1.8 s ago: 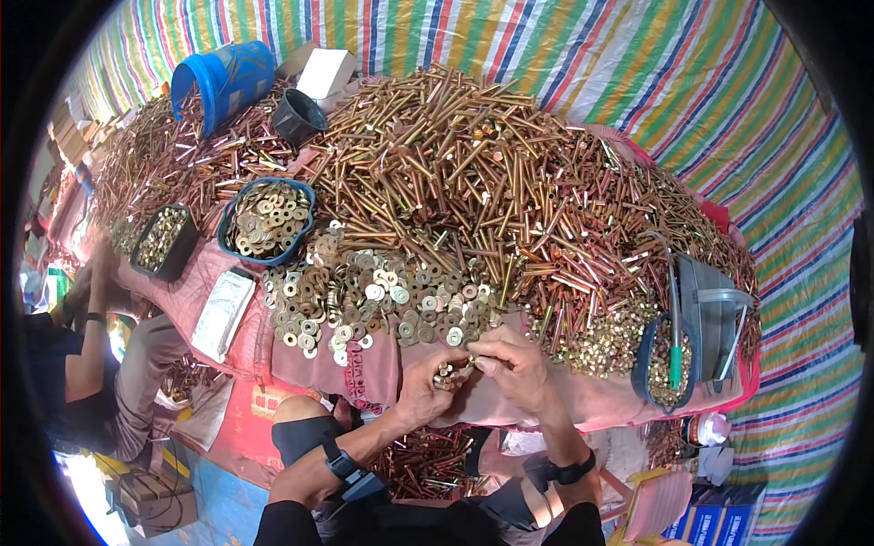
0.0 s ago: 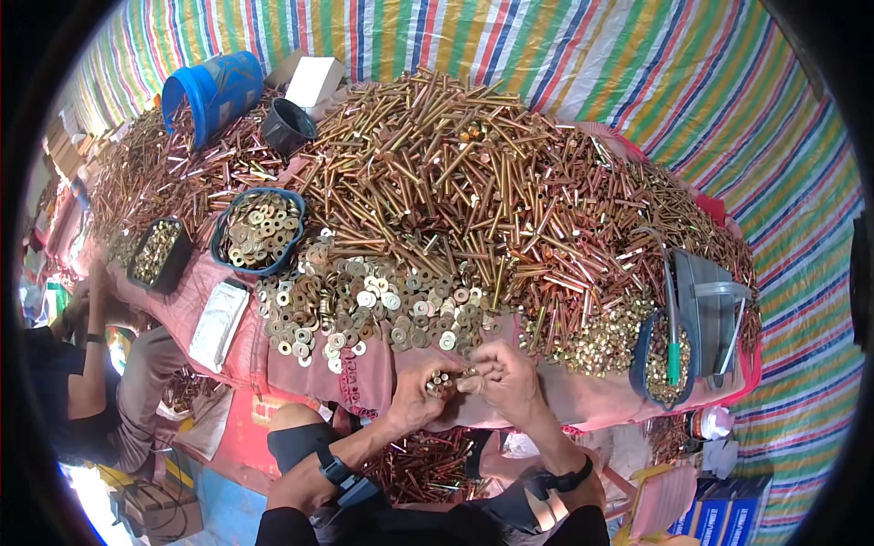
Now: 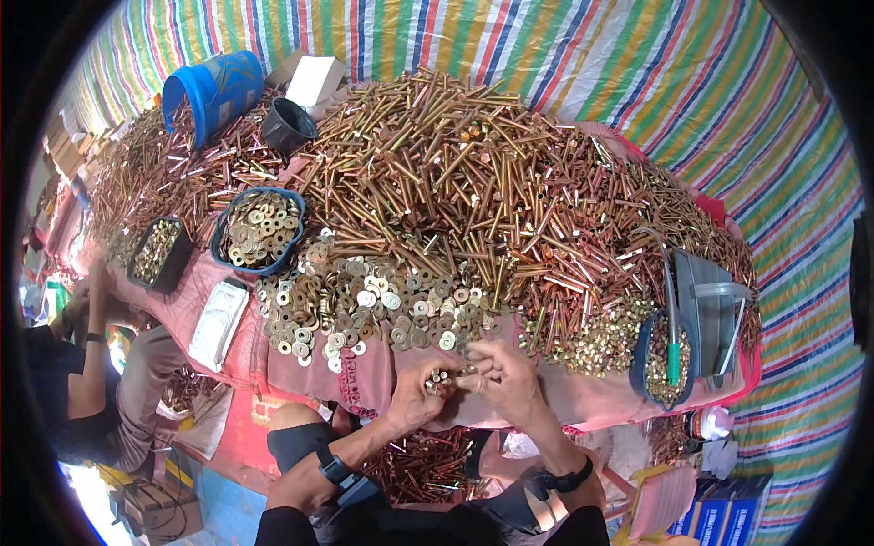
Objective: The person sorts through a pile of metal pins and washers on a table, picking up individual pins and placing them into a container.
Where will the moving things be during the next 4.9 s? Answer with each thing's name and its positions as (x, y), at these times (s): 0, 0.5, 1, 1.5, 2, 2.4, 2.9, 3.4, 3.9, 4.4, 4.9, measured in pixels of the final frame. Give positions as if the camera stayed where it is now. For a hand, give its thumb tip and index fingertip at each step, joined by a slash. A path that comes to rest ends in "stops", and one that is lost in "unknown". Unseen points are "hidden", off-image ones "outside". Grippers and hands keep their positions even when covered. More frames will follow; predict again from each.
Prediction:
bunch of metal bolts: (437, 382) (438, 383) (433, 382) (434, 375) (417, 362) (433, 362) stops
left hand: (452, 388)/(460, 368) (444, 391)/(458, 373) (457, 379)/(458, 367) (454, 379)/(457, 365) (449, 362)/(450, 359) (457, 368)/(451, 354) stops
right hand: (457, 383)/(471, 366) (461, 381)/(470, 367) (486, 345)/(484, 346) (498, 313)/(500, 316) (476, 348)/(481, 340) (494, 328)/(497, 318) (467, 352)/(460, 352) (545, 327)/(547, 322) (465, 350)/(462, 343) (545, 327)/(540, 316) (546, 327)/(540, 315)

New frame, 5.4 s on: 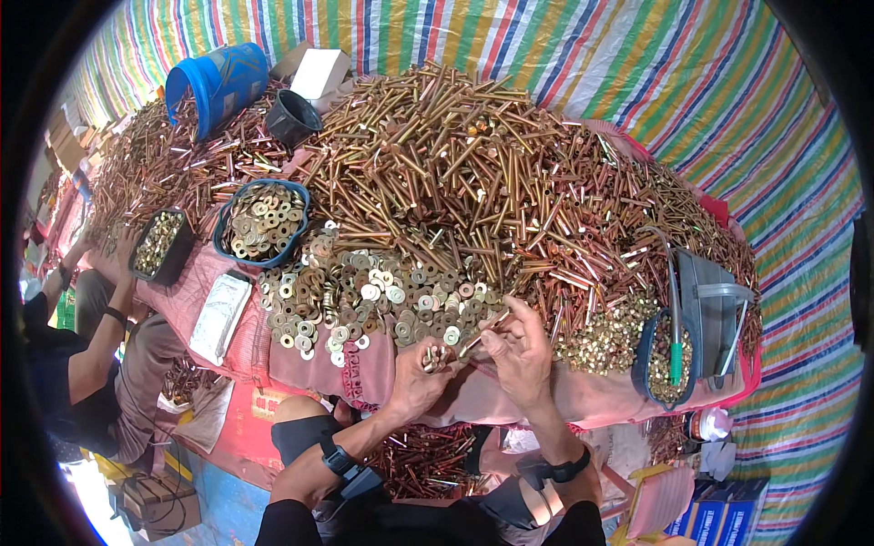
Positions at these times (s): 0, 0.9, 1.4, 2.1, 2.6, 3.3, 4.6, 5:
copper-coloured sleeve anchor pin: (486, 330) (452, 350) (456, 353) (457, 356) (459, 356) (466, 358) (470, 414) hidden
right hand: (489, 331)/(497, 305) (521, 339)/(534, 342) (508, 333)/(495, 326) (463, 356)/(464, 343) (459, 355)/(467, 346) (457, 367)/(469, 350) (478, 378)/(477, 375) (517, 337)/(521, 331)

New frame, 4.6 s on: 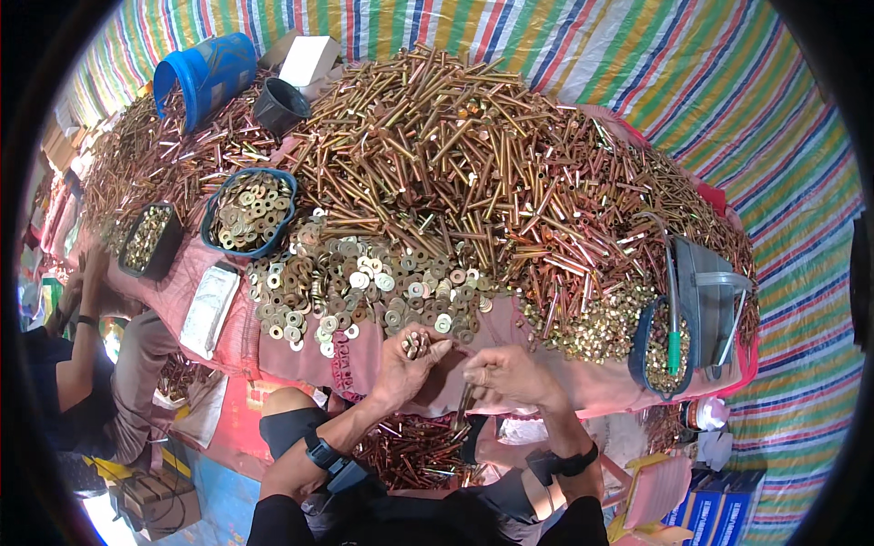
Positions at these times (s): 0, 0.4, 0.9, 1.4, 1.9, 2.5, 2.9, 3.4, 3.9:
bunch of metal bolts: (415, 345) (417, 350) (421, 352) (429, 355) (432, 362) (434, 358) (436, 357) (432, 363) (432, 363)
copper-coloured sleeve anchor pin: hidden hidden hidden hidden hidden hidden (487, 319) (448, 351) (452, 343)
left hand: (448, 346)/(445, 340) (443, 353)/(447, 339) (448, 349)/(443, 339) (447, 361)/(444, 351) (451, 364)/(446, 357) (446, 362)/(446, 351) (449, 364)/(449, 353) (452, 362)/(446, 346) (455, 356)/(455, 328)
right hand: (471, 367)/(470, 364) (511, 325)/(515, 319) (467, 345)/(476, 333) (467, 333)/(466, 333) (499, 318)/(505, 316) (536, 311)/(548, 315) (481, 323)/(502, 286) (456, 351)/(451, 329) (522, 329)/(524, 319)

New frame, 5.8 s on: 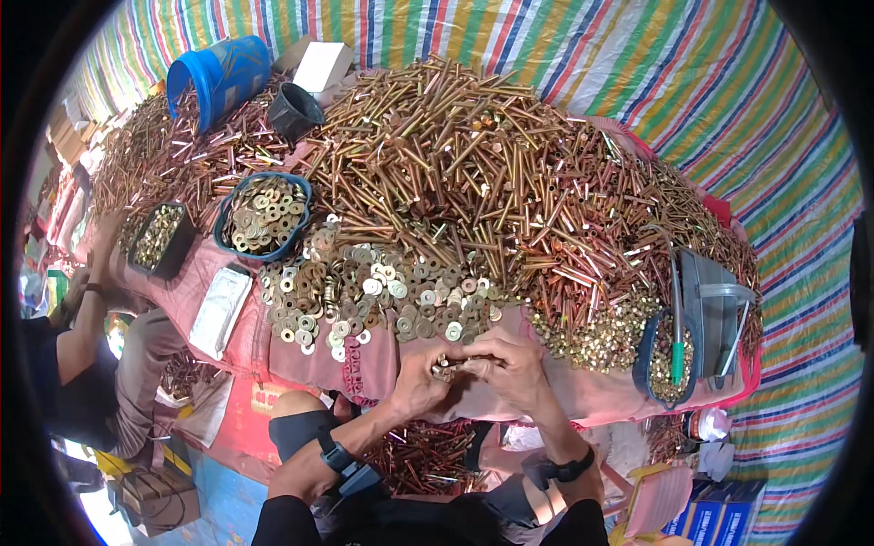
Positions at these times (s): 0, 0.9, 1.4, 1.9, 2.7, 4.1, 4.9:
copper-coloured sleeve anchor pin: (466, 362) (486, 395) hidden hidden hidden hidden hidden
copper-coloured sleeve anchor pin: hidden hidden hidden hidden hidden (481, 344) (455, 353)
left hand: (452, 375)/(464, 357) (455, 371)/(463, 347) (448, 372)/(462, 350) (460, 363)/(465, 346) (454, 364)/(445, 355) (457, 362)/(449, 353) (461, 360)/(459, 345)
right hand: (463, 366)/(475, 355) (487, 360)/(485, 363) (485, 336)/(491, 324) (481, 338)/(479, 337) (536, 303)/(550, 296) (477, 344)/(485, 312) (523, 352)/(528, 347)

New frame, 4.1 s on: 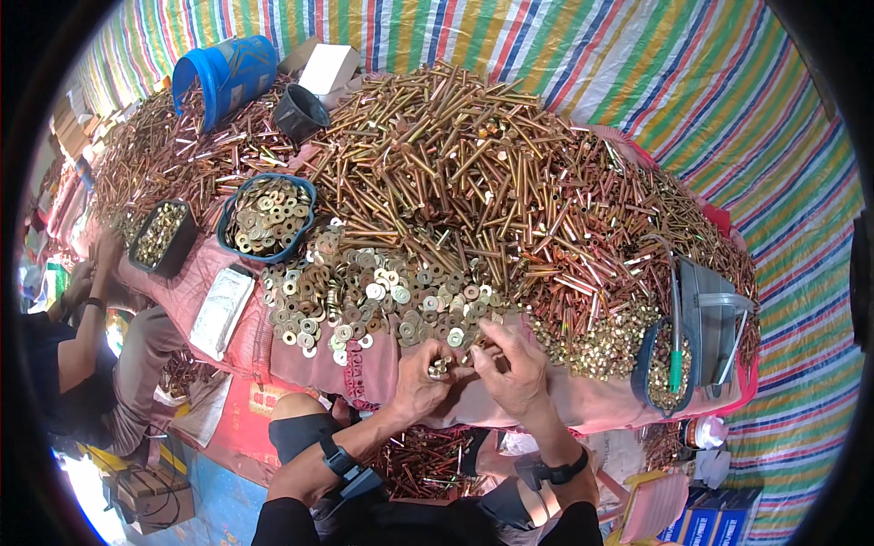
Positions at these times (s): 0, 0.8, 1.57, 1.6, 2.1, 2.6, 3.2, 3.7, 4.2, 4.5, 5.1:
copper-coloured sleeve anchor pin: (483, 351) (456, 359) (466, 359) stops
left hand: (458, 367)/(450, 358) (462, 366)/(461, 351) stops
right hand: (479, 351)/(487, 319) (523, 358)/(528, 354) (480, 357)/(478, 338) (479, 358)/(477, 338) (477, 360)/(475, 345) (471, 360)/(477, 341) (469, 364)/(472, 348) (466, 364)/(472, 345) (470, 364)/(472, 348) (464, 368)/(475, 357) (467, 366)/(474, 356)

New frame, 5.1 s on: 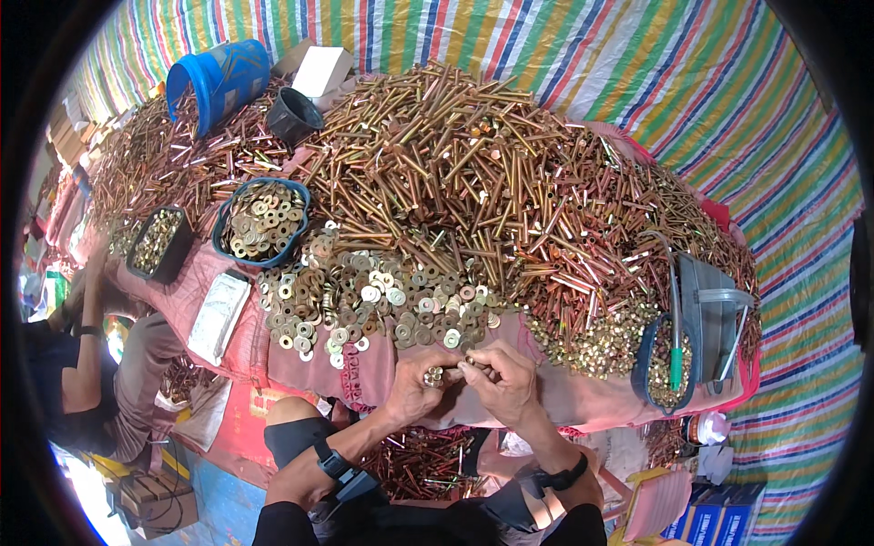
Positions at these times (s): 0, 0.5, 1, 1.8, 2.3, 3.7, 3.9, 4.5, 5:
bunch of metal bolts: (433, 377) (434, 377) (433, 376) (432, 377) (411, 362) (426, 373) (425, 374) (436, 368) (436, 378)
left hand: (452, 374)/(460, 359) (452, 378)/(461, 361) (448, 375)/(461, 360) (452, 378)/(462, 361) (427, 360)/(435, 330) (441, 367)/(440, 348) (438, 370)/(441, 351) (436, 376)/(450, 343) (453, 380)/(462, 356)
right hand: (463, 368)/(470, 357) (459, 373)/(472, 359) (460, 377)/(474, 364) (478, 351)/(479, 345) (458, 305)/(470, 279) (509, 326)/(499, 313) (489, 315)/(483, 298) (502, 332)/(496, 317) (525, 333)/(531, 322)

